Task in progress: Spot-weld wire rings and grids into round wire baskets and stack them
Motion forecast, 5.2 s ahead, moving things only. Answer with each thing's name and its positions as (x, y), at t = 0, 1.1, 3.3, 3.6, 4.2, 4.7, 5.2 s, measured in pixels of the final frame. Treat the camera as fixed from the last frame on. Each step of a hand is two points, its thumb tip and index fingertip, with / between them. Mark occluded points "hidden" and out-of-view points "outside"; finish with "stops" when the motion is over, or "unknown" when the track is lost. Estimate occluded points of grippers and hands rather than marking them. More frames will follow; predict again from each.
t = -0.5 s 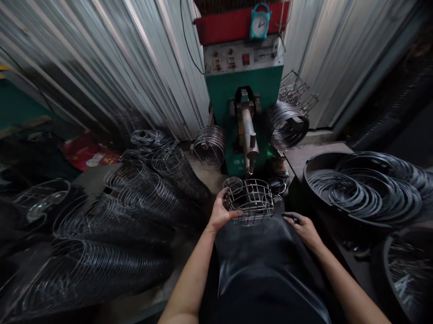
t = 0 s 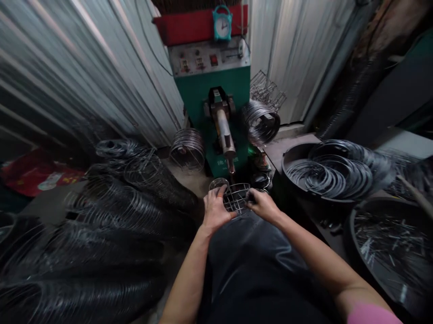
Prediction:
round wire basket: (236, 199) (234, 195) hidden (225, 189) (233, 200) (236, 196) (231, 187)
right hand: (247, 204)/(244, 200) (241, 200)/(234, 200) (262, 208)/(261, 204) unknown

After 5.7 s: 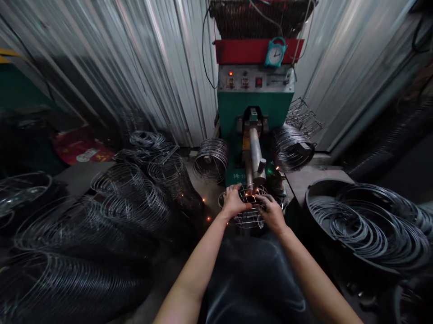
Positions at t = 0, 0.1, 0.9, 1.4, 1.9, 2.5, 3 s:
round wire basket: (249, 207) (251, 205) (250, 214) (249, 220) (253, 227) (254, 227) (252, 221)
right hand: (258, 204)/(255, 196) (265, 209)/(267, 203) (283, 245)/(281, 243) (265, 237)/(264, 230) (260, 233)/(254, 232) (259, 237)/(252, 231) (257, 228)/(251, 227)

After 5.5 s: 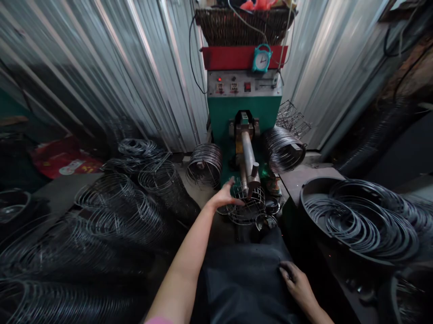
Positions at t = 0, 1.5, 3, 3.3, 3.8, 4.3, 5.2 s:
round wire basket: hidden (248, 233) (247, 217) (245, 213) (246, 205) (242, 204) (247, 230)
right hand: (281, 268)/(278, 265) (254, 241)/(248, 237) (253, 216)/(247, 215) (253, 209)/(246, 207) (272, 235)/(271, 233) (275, 247)/(273, 244) (255, 236)/(248, 235)

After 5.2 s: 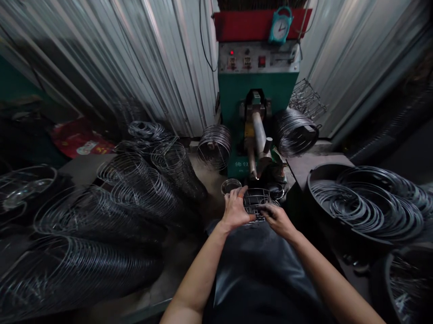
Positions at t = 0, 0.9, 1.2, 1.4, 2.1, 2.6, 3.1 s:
round wire basket: (255, 206) (257, 199) (256, 193) (255, 193) (256, 182) (258, 194) (257, 193)
left hand: (253, 216)/(248, 187) (253, 205)/(251, 180) (254, 197)/(249, 173) (255, 195)/(250, 172) (253, 182)/(246, 164) (255, 196)/(248, 173) unknown
right hand: (262, 211)/(256, 210) (261, 204)/(254, 203) (262, 196)/(255, 195) (262, 195)/(255, 193) (277, 216)/(272, 211) (284, 228)/(274, 229) (279, 190)/(274, 188)

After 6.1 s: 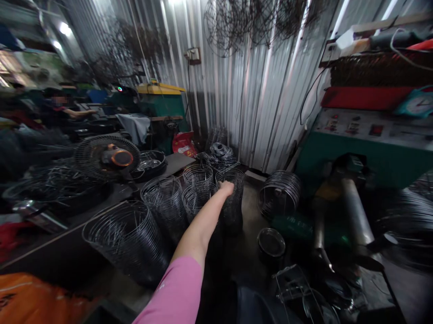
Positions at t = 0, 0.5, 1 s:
wire grid basket frame with rings: (295, 293) (295, 293) outside
left hand: (234, 191)/(232, 187) (267, 254)/(271, 238) outside/(281, 310)

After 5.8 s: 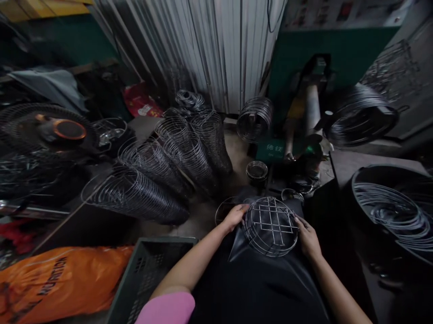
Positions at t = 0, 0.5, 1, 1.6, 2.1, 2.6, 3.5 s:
left hand: (249, 204)/(253, 207) (247, 207)/(252, 200) (247, 209)/(250, 200) (251, 212)/(252, 201) (256, 242)/(249, 200) (250, 238)/(248, 202) (253, 209)/(256, 200)
right hand: (293, 216)/(290, 213) (270, 212)/(262, 207) unknown

